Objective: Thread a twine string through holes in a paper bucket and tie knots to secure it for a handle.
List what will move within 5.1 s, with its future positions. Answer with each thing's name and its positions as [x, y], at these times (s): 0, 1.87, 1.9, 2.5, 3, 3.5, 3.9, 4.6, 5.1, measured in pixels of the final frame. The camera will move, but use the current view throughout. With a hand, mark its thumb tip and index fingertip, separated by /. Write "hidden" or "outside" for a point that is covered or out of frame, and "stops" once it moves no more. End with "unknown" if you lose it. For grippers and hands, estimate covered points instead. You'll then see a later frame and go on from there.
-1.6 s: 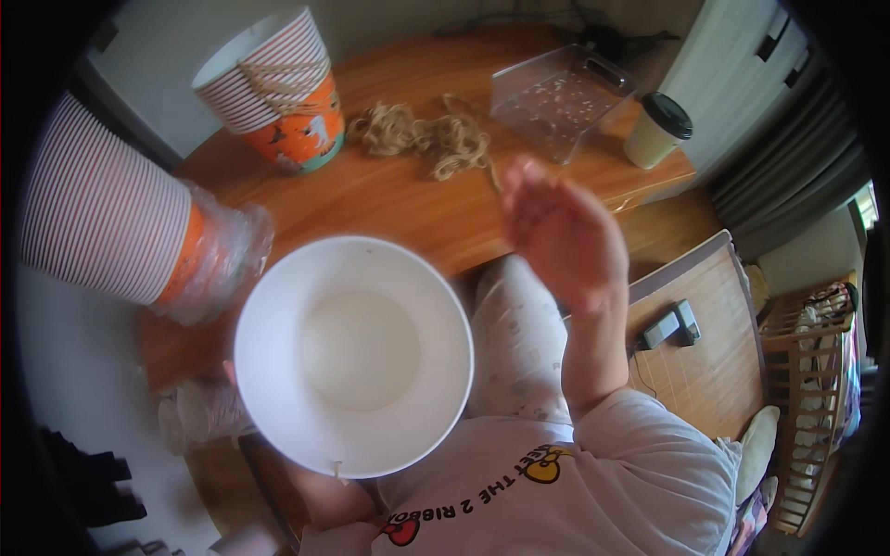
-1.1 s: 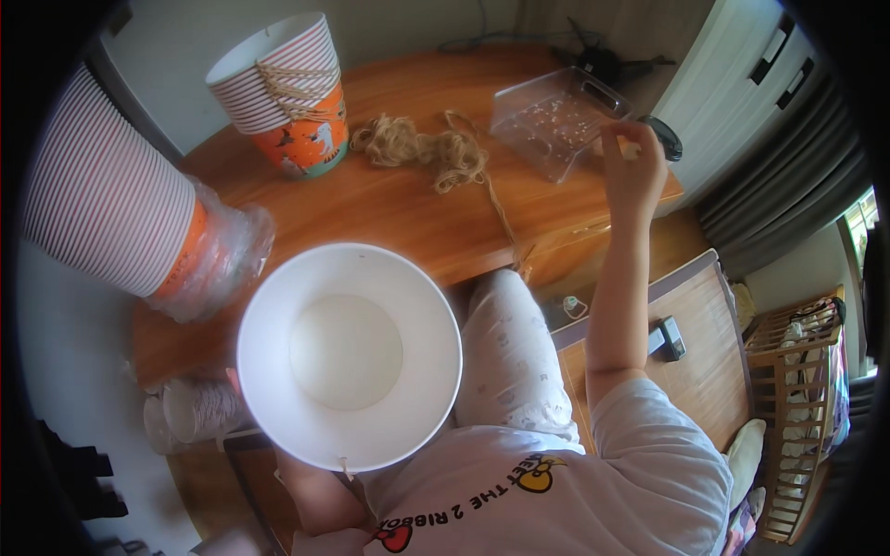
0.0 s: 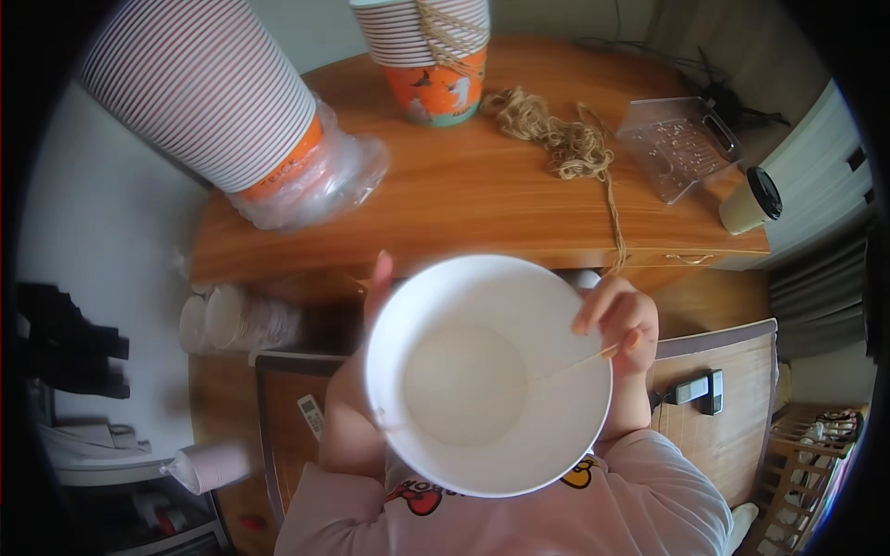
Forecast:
orange paper bucket with white interior: [487, 375] [493, 204] stops
piece of twine string: [587, 360] [581, 253] [586, 249] [587, 237] [590, 236] [583, 225] [578, 222] [576, 222] [566, 217]
left hand: [363, 260]/[470, 264] [426, 322]/[454, 348] [437, 320]/[464, 347] [521, 373]/[543, 291] [515, 347]/[518, 335] [487, 313]/[479, 311] [475, 302]/[467, 308] [479, 295]/[473, 297] [481, 302]/[474, 292]
right hand: [640, 339]/[609, 354] [606, 298]/[590, 297] [608, 292]/[597, 280] [527, 349]/[553, 320] [529, 349]/[590, 313] [531, 299]/[563, 259] [528, 283]/[538, 259] [529, 292]/[521, 256] [507, 299]/[470, 255]

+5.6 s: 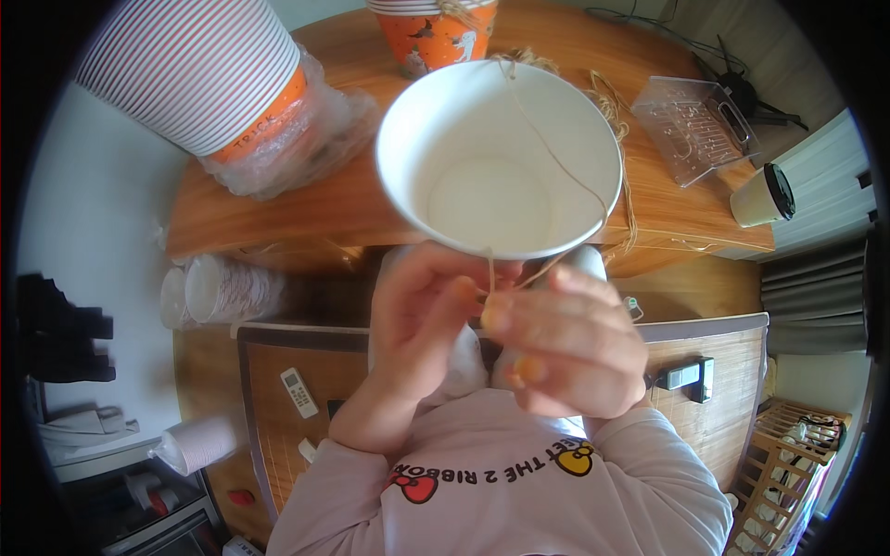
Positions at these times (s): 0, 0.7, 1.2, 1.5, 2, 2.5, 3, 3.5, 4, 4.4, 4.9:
piece of twine string: [598, 203] [574, 215] [574, 217] [558, 220] [558, 209] [561, 208] [552, 207] [532, 205] stops
left hand: [478, 292]/[479, 273] [493, 287]/[490, 271] [480, 285]/[472, 267] [487, 291]/[472, 277] [485, 285]/[470, 273] [487, 294]/[484, 261] [459, 277]/[450, 261] [457, 272]/[450, 264] [457, 271]/[446, 264] [446, 286]/[439, 274] [445, 287]/[440, 267]
right hand: [503, 362]/[512, 354] [510, 298]/[523, 274] [520, 319]/[542, 308] [504, 317]/[520, 303] [508, 289]/[544, 263] [498, 297]/[530, 263] [487, 290]/[501, 265] [485, 301]/[489, 279] [481, 279]/[501, 276] [476, 286]/[499, 297] [477, 285]/[521, 305]

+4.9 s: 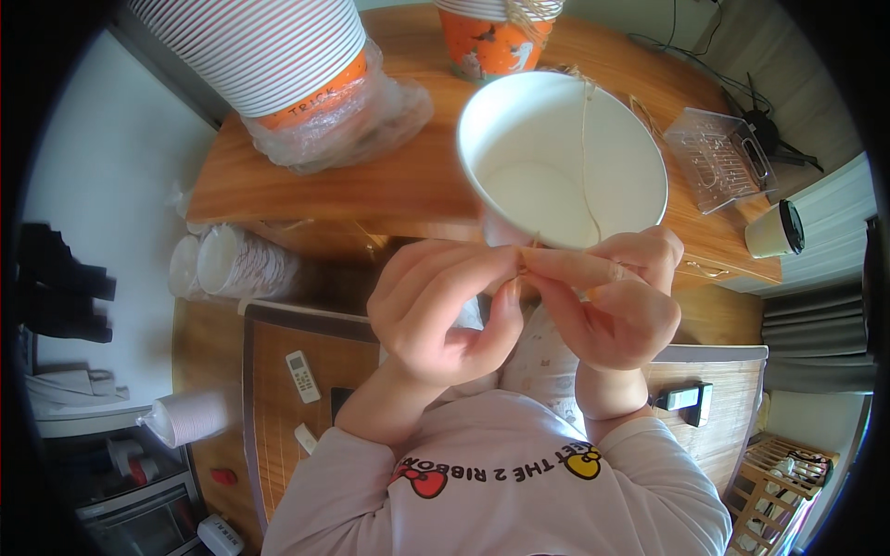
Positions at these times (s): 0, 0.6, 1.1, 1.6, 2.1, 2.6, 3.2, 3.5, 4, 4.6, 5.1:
piece of twine string: [588, 207] [587, 207] [588, 209] [588, 212] [591, 211] [590, 212] [599, 214] [620, 216] [632, 220] stops
left hand: [498, 276]/[502, 254] [507, 272]/[505, 262] [501, 273]/[498, 258] [503, 272]/[499, 258] [506, 270]/[505, 260] [509, 271]/[503, 264] [512, 273]/[509, 257] [528, 274]/[544, 266] [545, 277]/[556, 262] [541, 278]/[542, 267] [542, 293]/[541, 276]
right hand: [529, 277]/[572, 297] [528, 277]/[565, 294] [536, 282]/[566, 288] [533, 282]/[567, 284] [539, 278]/[563, 296] [533, 285]/[549, 292] [543, 281]/[554, 282] [553, 285]/[583, 294] [566, 283]/[623, 277] [558, 283]/[610, 268] [560, 304]/[616, 291]

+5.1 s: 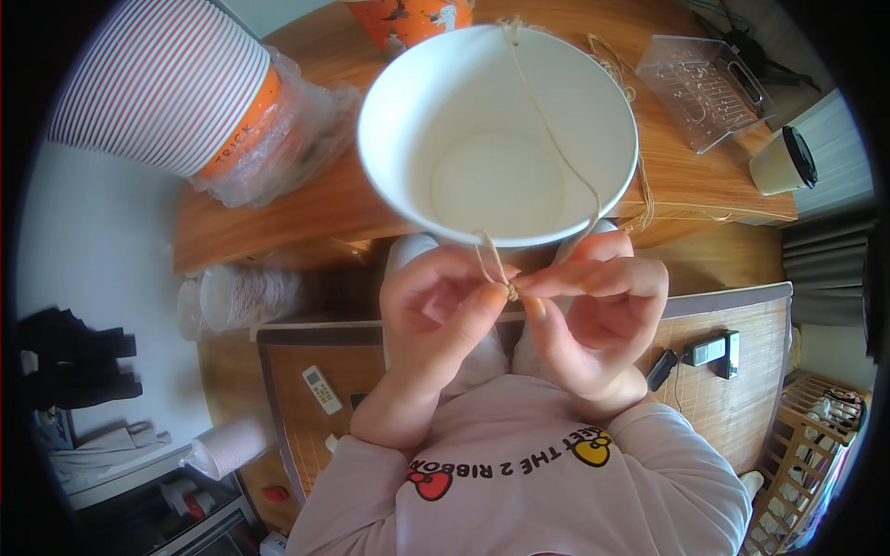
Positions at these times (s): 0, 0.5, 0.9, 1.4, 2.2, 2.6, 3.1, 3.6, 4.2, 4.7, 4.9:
piece of twine string: [594, 195] [589, 195] [572, 200] [568, 200] [571, 199] [573, 199] [577, 199] [554, 208] [593, 213] [611, 183] [610, 180]
left hand: [496, 298]/[493, 278] [492, 299]/[493, 277] [488, 287]/[491, 277] [494, 303]/[493, 282] [473, 282]/[485, 277] [467, 270]/[479, 273] [476, 316]/[489, 291] [482, 304]/[474, 289] [471, 255]/[483, 250] [458, 243]/[481, 250] [459, 243]/[481, 249]
right hand: [527, 302]/[587, 282] [521, 303]/[578, 272] [521, 300]/[567, 281] [521, 297]/[572, 281] [522, 305]/[579, 290] [520, 305]/[581, 289] [524, 314]/[558, 339] [531, 320]/[541, 330] [579, 283]/[599, 306] [512, 290]/[524, 293] [513, 288]/[529, 290]

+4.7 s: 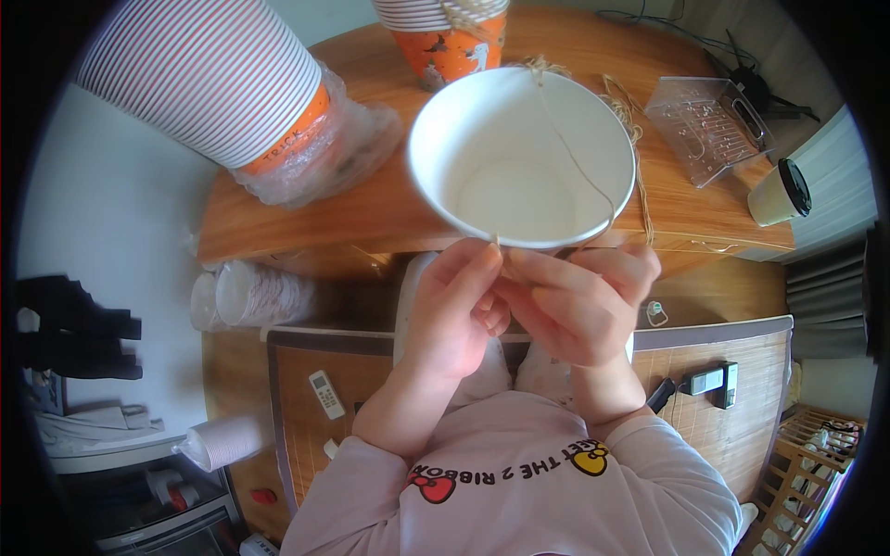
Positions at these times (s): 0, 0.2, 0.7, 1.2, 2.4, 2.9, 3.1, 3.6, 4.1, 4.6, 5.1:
orange paper bucket with white interior: [521, 161] [521, 163] [524, 165] [534, 168] [498, 274] outside outside outside outside outside outside
piece of twine string: [609, 207] [608, 204] [612, 207] [616, 212] [440, 413] outside outside outside outside outside outside
left hand: [480, 251]/[498, 259] [481, 251]/[499, 258] [488, 252]/[509, 263] [490, 259]/[513, 270] [412, 379]/[420, 386] unknown
right hand: [522, 296]/[533, 295] [523, 293]/[537, 291] [522, 303]/[541, 314] [526, 302]/[568, 318] [590, 250]/[594, 188] [485, 245]/[476, 222] stops

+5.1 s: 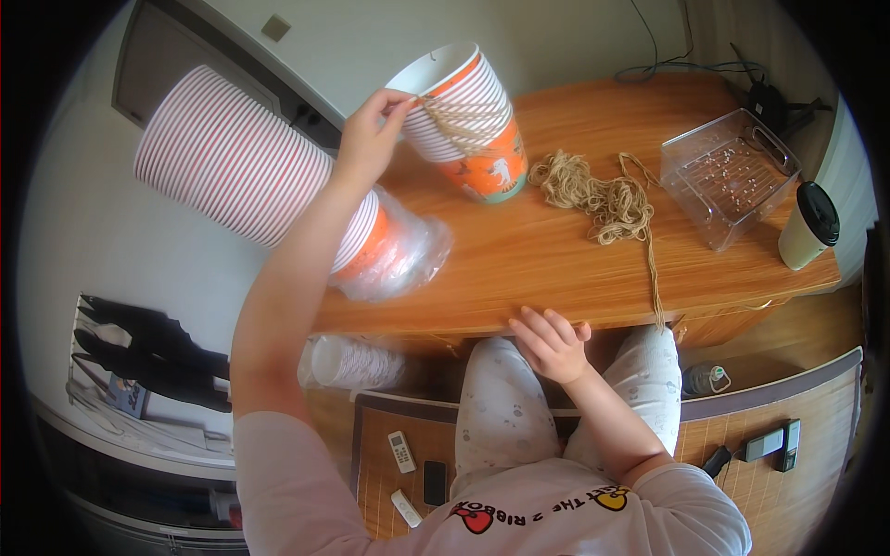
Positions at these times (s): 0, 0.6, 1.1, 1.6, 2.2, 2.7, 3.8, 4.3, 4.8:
left hand: [409, 105]/[410, 102] [409, 108]/[410, 105] [421, 125]/[414, 95] [441, 151]/[438, 103] [405, 115]/[418, 97] [418, 138]/[431, 100] [502, 301]/[479, 262] [508, 294]/[486, 260] [509, 285]/[488, 264]

